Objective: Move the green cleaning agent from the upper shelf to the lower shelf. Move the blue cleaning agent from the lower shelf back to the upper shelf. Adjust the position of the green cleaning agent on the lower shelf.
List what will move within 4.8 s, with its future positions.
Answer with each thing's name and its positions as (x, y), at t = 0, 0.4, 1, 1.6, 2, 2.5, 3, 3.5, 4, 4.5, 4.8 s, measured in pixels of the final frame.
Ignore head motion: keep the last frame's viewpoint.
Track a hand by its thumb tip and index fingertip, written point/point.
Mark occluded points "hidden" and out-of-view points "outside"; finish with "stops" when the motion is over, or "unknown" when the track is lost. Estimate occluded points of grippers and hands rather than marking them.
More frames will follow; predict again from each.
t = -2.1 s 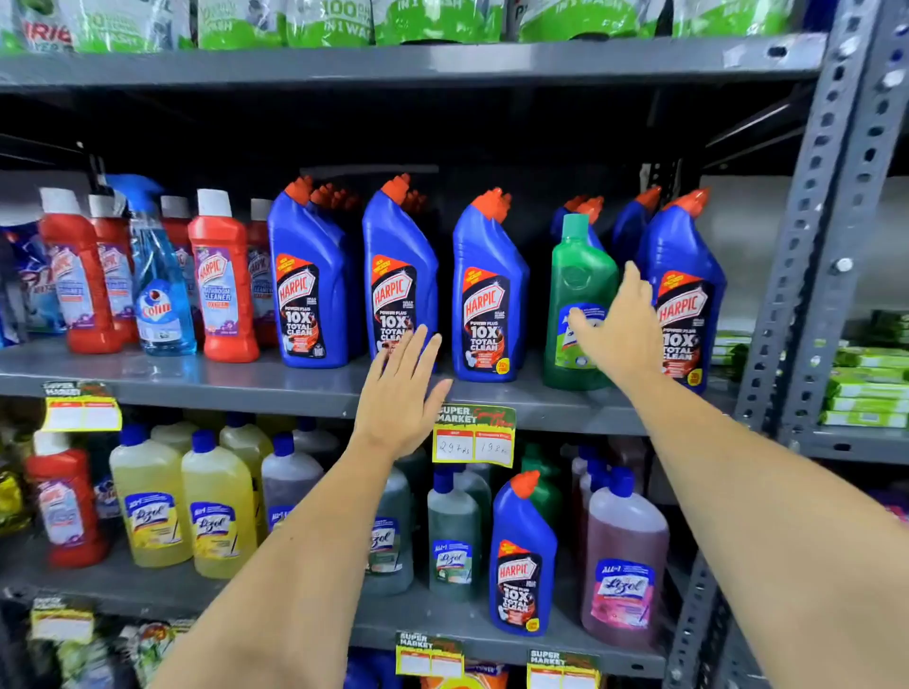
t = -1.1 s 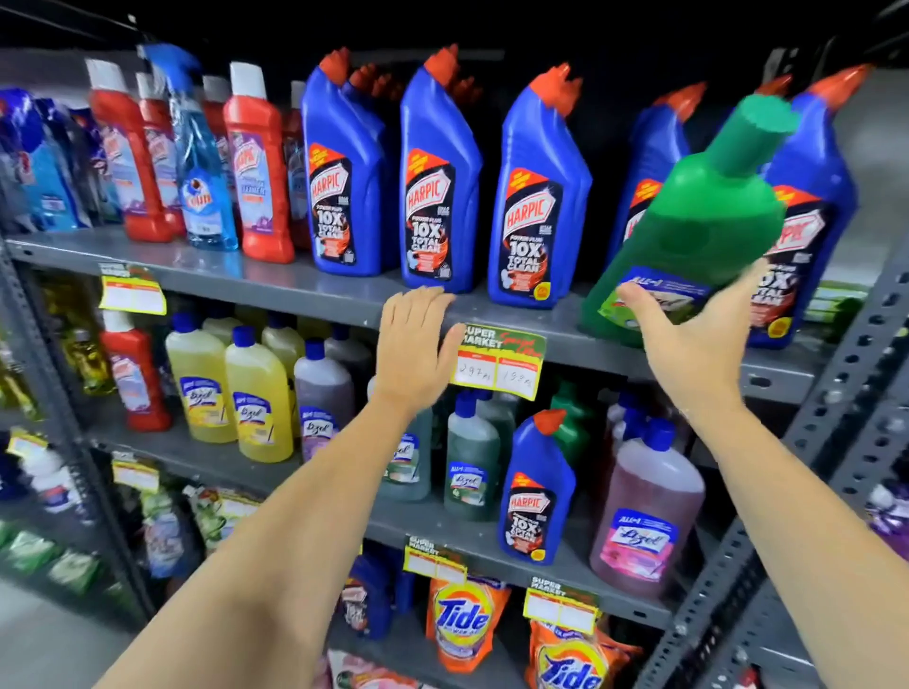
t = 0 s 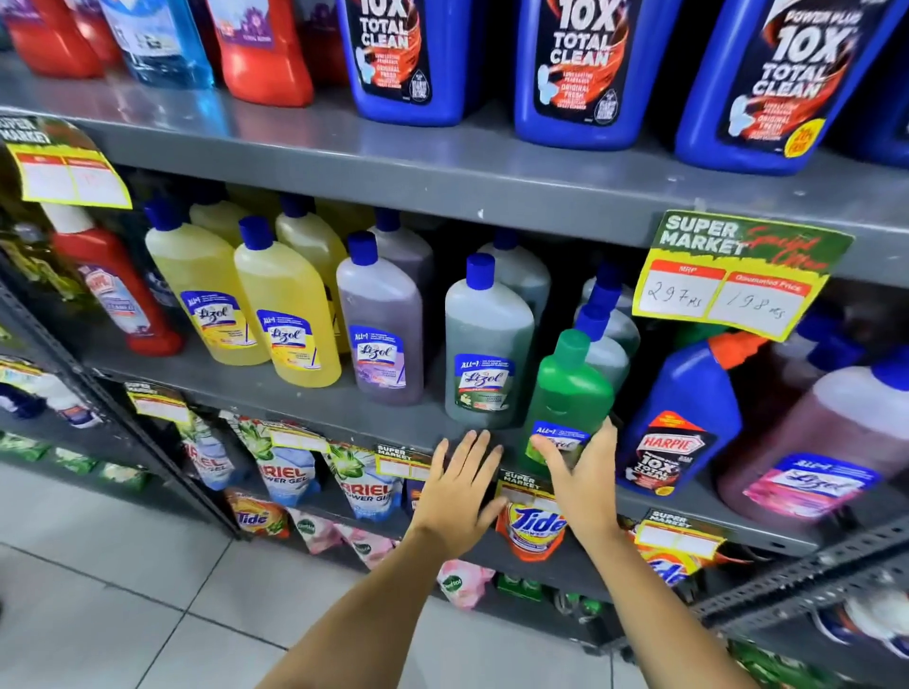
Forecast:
blue Harpic toilet cleaner bottle: (682, 416) (682, 416) (722, 446) outside outside outside outside outside outside stops
left hand: (503, 495)/(494, 449) (500, 494)/(493, 450) (503, 447)/(512, 394) (639, 211)/(650, 172) (647, 199)/(658, 164) (644, 202)/(654, 168) (645, 201)/(655, 169) (648, 199)/(658, 166) (591, 283)/(594, 204) (496, 485)/(485, 438) (498, 493)/(487, 440)
right hand: (534, 438)/(574, 411) (650, 441)/(738, 435) (651, 475)/(712, 451) outside outside (872, 139)/outside (875, 138)/outside (885, 128)/outside outside (518, 432)/(589, 402) (516, 429)/(596, 404)

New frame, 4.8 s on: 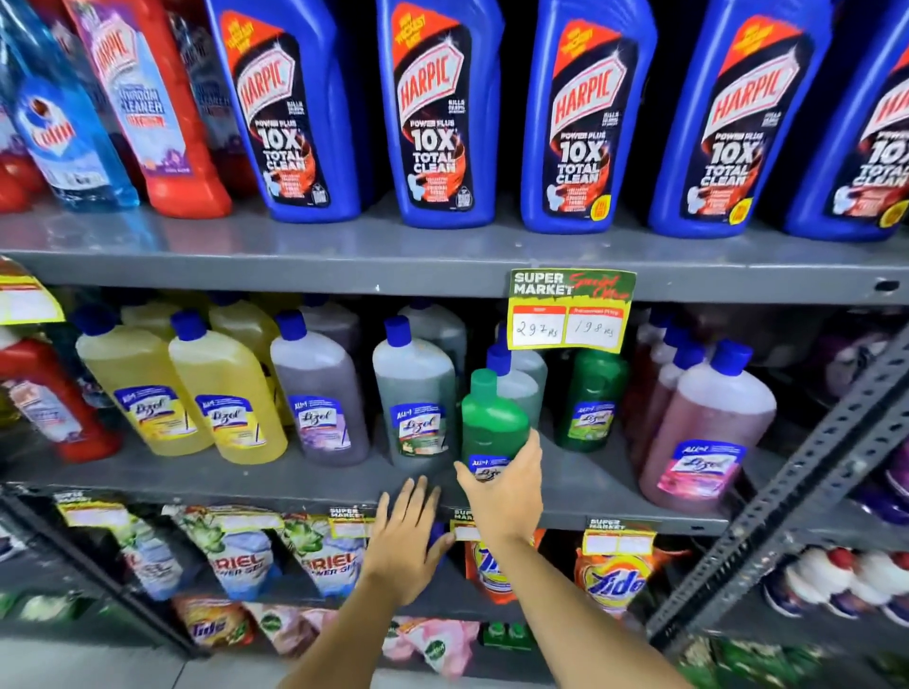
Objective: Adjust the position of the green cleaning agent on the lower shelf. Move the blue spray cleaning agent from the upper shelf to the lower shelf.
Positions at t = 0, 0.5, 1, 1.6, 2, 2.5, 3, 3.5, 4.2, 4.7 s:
green Lizol bottle: (493, 429) (596, 429) (615, 429) (606, 421) (606, 422) (619, 434) hidden hidden hidden hidden
blue Colin spray bottle: (50, 114) (50, 114) (50, 114) (50, 114) (50, 114) (50, 114) (50, 114) (50, 114) (24, 58) outside
left hand: (449, 529)/(433, 481) (454, 523)/(433, 508) (457, 521)/(434, 502) (454, 522)/(428, 508) (458, 527)/(431, 496) (404, 515)/(382, 467) (22, 442)/(0, 379) outside outside outside
right hand: (454, 464)/(521, 429) (551, 461)/(618, 431) (565, 468)/(642, 438) (557, 466)/(628, 427) (557, 463)/(629, 426) (526, 479)/(540, 443) (172, 286)/(152, 221) (19, 178)/(4, 118) (8, 118)/(76, 42) (17, 151)/(54, 71)

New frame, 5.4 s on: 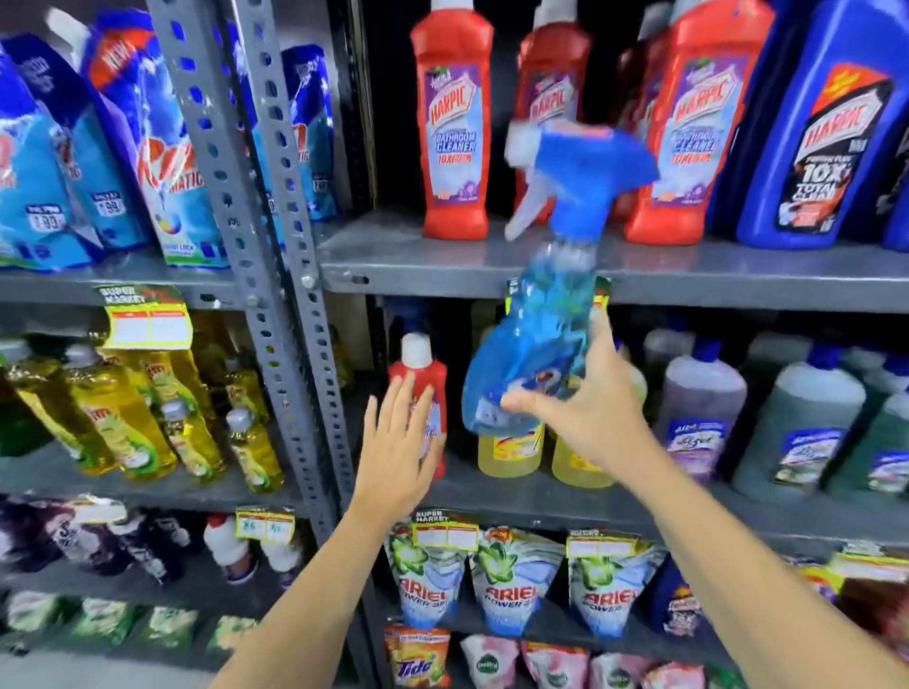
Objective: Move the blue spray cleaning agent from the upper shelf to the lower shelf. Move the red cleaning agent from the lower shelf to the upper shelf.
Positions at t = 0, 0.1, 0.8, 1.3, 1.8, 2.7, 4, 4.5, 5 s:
blue Colin spray bottle: (540, 305) (522, 369) (507, 428) stops
red Harpic bathroom cleaner bottle: (420, 398) (420, 398) (420, 398) (420, 398) (419, 405) (622, 79) (563, 122) stops
left hand: (439, 431)/(430, 387) (435, 470)/(425, 427) (437, 537)/(423, 490) (434, 535)/(423, 489) (435, 538)/(421, 489) (465, 270)/(454, 235) (473, 272)/(453, 258) stops
right hand: (502, 403)/(545, 323) (495, 447)/(531, 375) (491, 475)/(521, 427) (479, 441)/(508, 413) (402, 435)/(433, 405) (569, 142)/(603, 96) (543, 233)/(578, 174) stops

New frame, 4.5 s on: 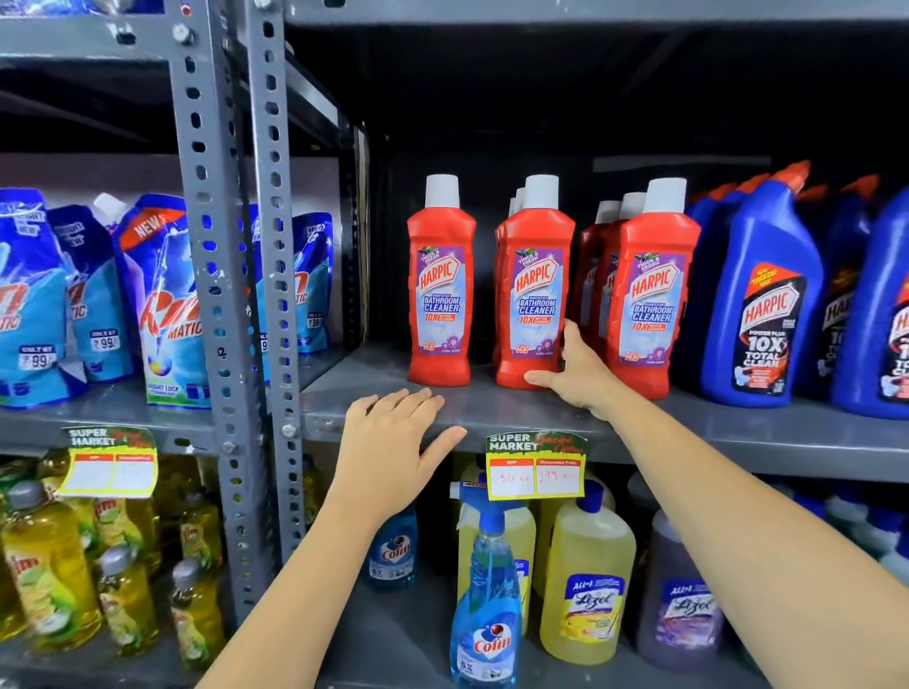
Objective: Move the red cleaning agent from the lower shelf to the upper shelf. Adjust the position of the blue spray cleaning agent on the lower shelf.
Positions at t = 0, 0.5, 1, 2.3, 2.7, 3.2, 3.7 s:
blue Colin spray bottle: (487, 597) (487, 597) (487, 597) (413, 557) (384, 546) stops
left hand: (456, 426)/(435, 406) (453, 427)/(434, 405) (426, 532)/(421, 482) outside/(393, 660) stops
right hand: (524, 377)/(550, 323) (523, 377)/(551, 323) (591, 411)/(594, 403) (405, 614)/(434, 572) (376, 605)/(403, 561) (378, 592)/(396, 545) (376, 591)/(395, 544)

